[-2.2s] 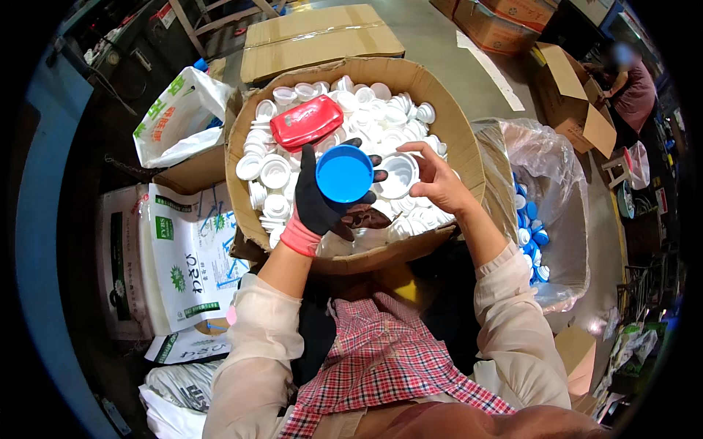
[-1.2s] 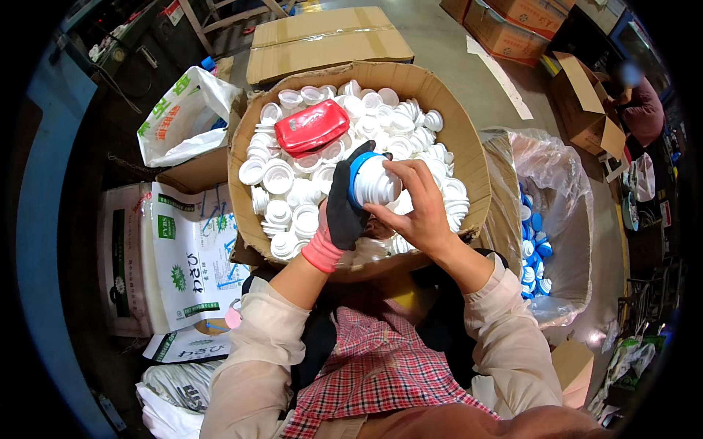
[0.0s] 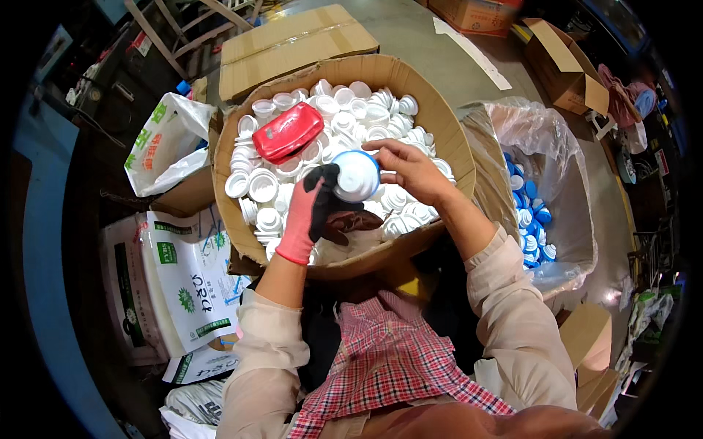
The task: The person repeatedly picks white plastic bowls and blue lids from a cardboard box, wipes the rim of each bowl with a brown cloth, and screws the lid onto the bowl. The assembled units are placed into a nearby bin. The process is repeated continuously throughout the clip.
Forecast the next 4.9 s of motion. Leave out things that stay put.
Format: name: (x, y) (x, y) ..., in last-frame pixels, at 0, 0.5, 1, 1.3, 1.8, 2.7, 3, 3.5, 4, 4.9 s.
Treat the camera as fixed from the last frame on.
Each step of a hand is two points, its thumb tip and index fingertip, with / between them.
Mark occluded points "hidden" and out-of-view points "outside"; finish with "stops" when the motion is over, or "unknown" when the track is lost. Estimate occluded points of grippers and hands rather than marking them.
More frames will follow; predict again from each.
blue plastic lid: (360, 172) (339, 175) (347, 179) (351, 168) (344, 174) (341, 168) (340, 172) (341, 178) stops
white plastic bowl: (354, 177) (343, 189) (353, 192) (353, 180) (352, 176) (350, 173) (348, 176) (349, 184) (350, 186) (348, 191)
left hand: (334, 171)/(341, 173) (340, 182)/(332, 164) (354, 188)/(346, 176) (354, 184)/(352, 176) (338, 186)/(340, 171) (323, 170)/(334, 163) (321, 174)/(334, 169) (339, 193)/(335, 170) (347, 192)/(344, 170) (340, 194)/(339, 176)
right hand: (380, 148)/(365, 149) (354, 176)/(350, 162) (354, 169)/(346, 170) (359, 160)/(353, 159) (347, 202)/(347, 160) (351, 198)/(357, 150) (349, 203)/(354, 155) (356, 206)/(351, 164) (353, 208)/(353, 167) (357, 212)/(348, 171)

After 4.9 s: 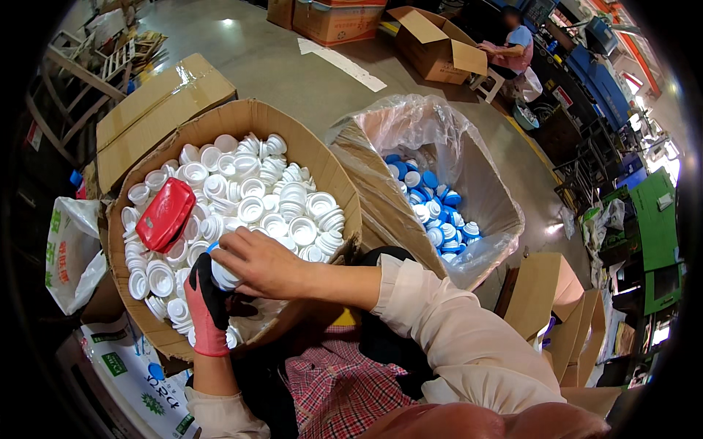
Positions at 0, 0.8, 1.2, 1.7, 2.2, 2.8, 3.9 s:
blue plastic lid: (220, 261) (218, 244) (426, 186) (432, 209) hidden hidden hidden
white plastic bowl: (227, 270) (228, 244) (428, 188) (431, 211) hidden hidden hidden
left hand: (224, 273)/(216, 256) (220, 263)/(223, 245) (214, 257)/(221, 245) (225, 261)/(228, 252) (230, 243)/(240, 237) (214, 245)/(243, 249) (261, 297)/(252, 255)
right hand: (243, 288)/(216, 254) (237, 268)/(230, 223) (422, 198)/(435, 179) (425, 220)/(431, 213) (265, 254)/(264, 243) (241, 296)/(242, 287) (247, 290)/(245, 282)

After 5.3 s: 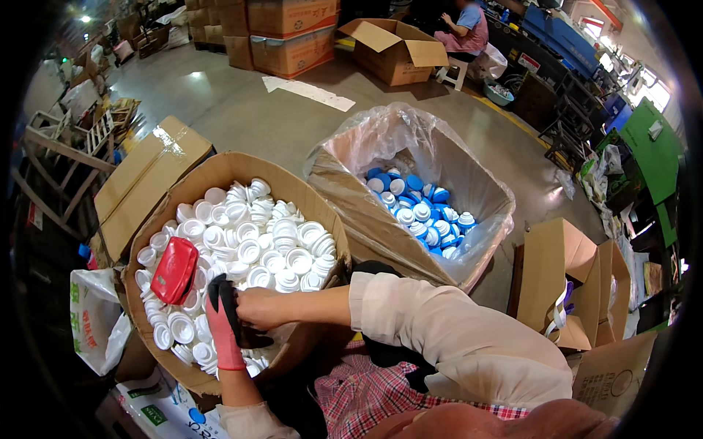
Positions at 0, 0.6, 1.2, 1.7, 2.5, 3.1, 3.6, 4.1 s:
brown cloth: (253, 333) (247, 321) (247, 321) (247, 321) (244, 324) (211, 282) (276, 288) (261, 287)
blue plastic lid: hidden hidden (170, 361) (170, 361) (186, 341) (183, 289) (214, 301) (218, 296)
blue plastic lid: (197, 416) (197, 416) (198, 413) (184, 379) (177, 356) (204, 311) (256, 316) (262, 348)
left hand: (225, 289)/(225, 279) (134, 394)/(128, 386) (199, 416)/(193, 416) (178, 380)/(174, 381) (170, 361)/(154, 348) (214, 300)/(194, 280) (262, 314)/(251, 308) (231, 300)/(202, 287)
right hand: (253, 323)/(249, 317) (273, 357)/(260, 348) (295, 363)/(277, 355) (302, 362)/(284, 352) (266, 327)/(246, 323) (221, 301)/(207, 292) (268, 280)/(258, 274) (257, 287)/(245, 279)

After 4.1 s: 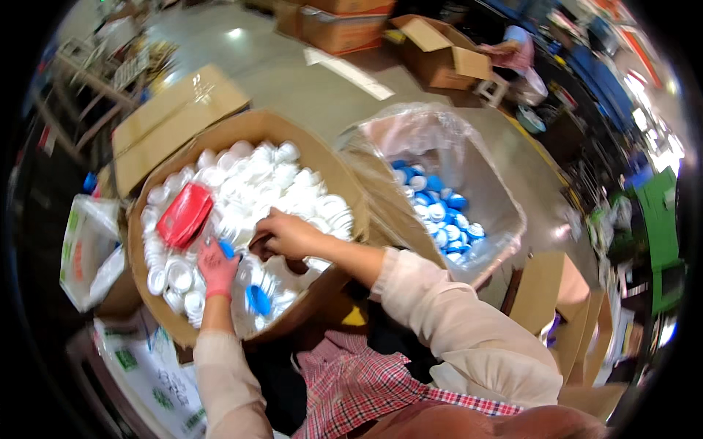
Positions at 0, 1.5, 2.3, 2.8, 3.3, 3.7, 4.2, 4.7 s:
brown cloth: (275, 248) (256, 292) stops
blue plastic lid: (224, 249) (190, 252) (219, 248) (207, 252) (208, 265) (204, 267) (210, 256) (243, 247)
white plastic bowl: hidden hidden (253, 210) (258, 220) (222, 263) (219, 263) (221, 258) (253, 255)
left hand: (236, 255)/(210, 236) (152, 251)/(188, 221) (182, 243)/(220, 218) (184, 249)/(205, 223) (212, 267)/(210, 238) (209, 270)/(205, 243) (228, 265)/(224, 242) (248, 268)/(230, 242)
right hand: (271, 247)/(260, 236) (301, 208)/(301, 205) (268, 218)/(257, 179) (278, 206)/(262, 191) (245, 275)/(212, 257) (245, 274)/(211, 261) (243, 276)/(212, 254) (251, 255)/(244, 235)

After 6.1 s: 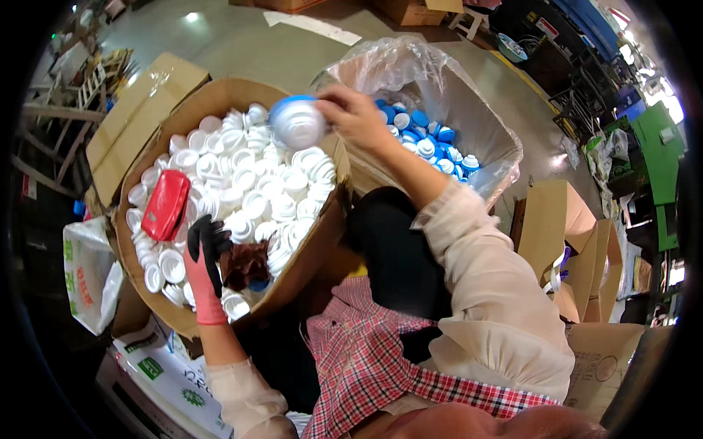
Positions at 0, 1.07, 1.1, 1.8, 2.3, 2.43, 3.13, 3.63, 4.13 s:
brown cloth: (246, 264) (226, 245) (226, 245) (171, 284) stops
blue plastic lid: (258, 285) (258, 285) (258, 285) (180, 252) stops
white plastic bowl: hidden hidden hidden hidden (228, 207) (224, 211) (205, 206) (189, 251) (192, 252)
left hand: (202, 230)/(208, 219) (216, 249)/(209, 248) (214, 249)/(207, 250) (182, 257)/(177, 227) (158, 251)/(179, 222) (163, 255)/(180, 219) (149, 262)/(176, 221) (198, 260)/(171, 237) (185, 264)/(169, 232)
right hand: (316, 105)/(313, 102) (279, 215)/(276, 206) (265, 245)/(261, 233) (207, 234)/(200, 226) (249, 218)/(238, 205) (237, 232)/(217, 201) (221, 231)/(200, 179) (209, 269)/(180, 234) (207, 271)/(188, 232)

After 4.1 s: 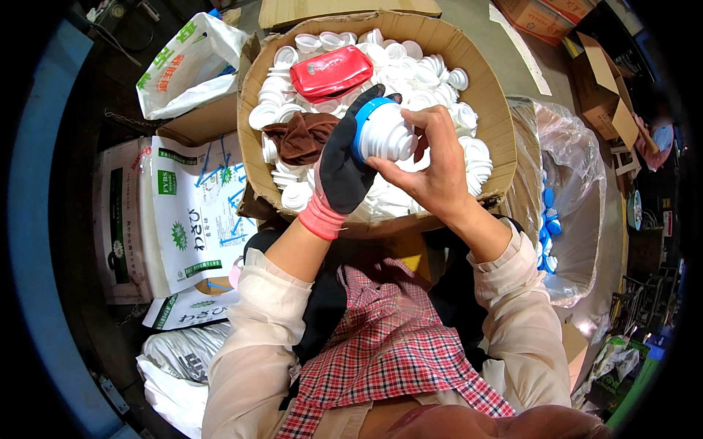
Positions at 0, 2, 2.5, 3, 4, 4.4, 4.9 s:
blue plastic lid: (370, 124) (379, 132) (371, 147) (525, 142) hidden hidden hidden
white plastic bowl: (387, 134) (392, 139) (380, 156) (530, 149) hidden hidden hidden
left hand: (371, 137)/(374, 97) (370, 129)/(382, 108) (387, 170)/(378, 121) (344, 115)/(374, 115) (368, 143)/(368, 140) (202, 149)/(212, 138) (210, 216)/(206, 216)
right hand: (379, 161)/(405, 116) (392, 172)/(397, 118) (386, 181)/(387, 132) (515, 169)/(539, 136) (550, 230)/(554, 225) (444, 227)/(443, 212) (384, 193)/(385, 188)

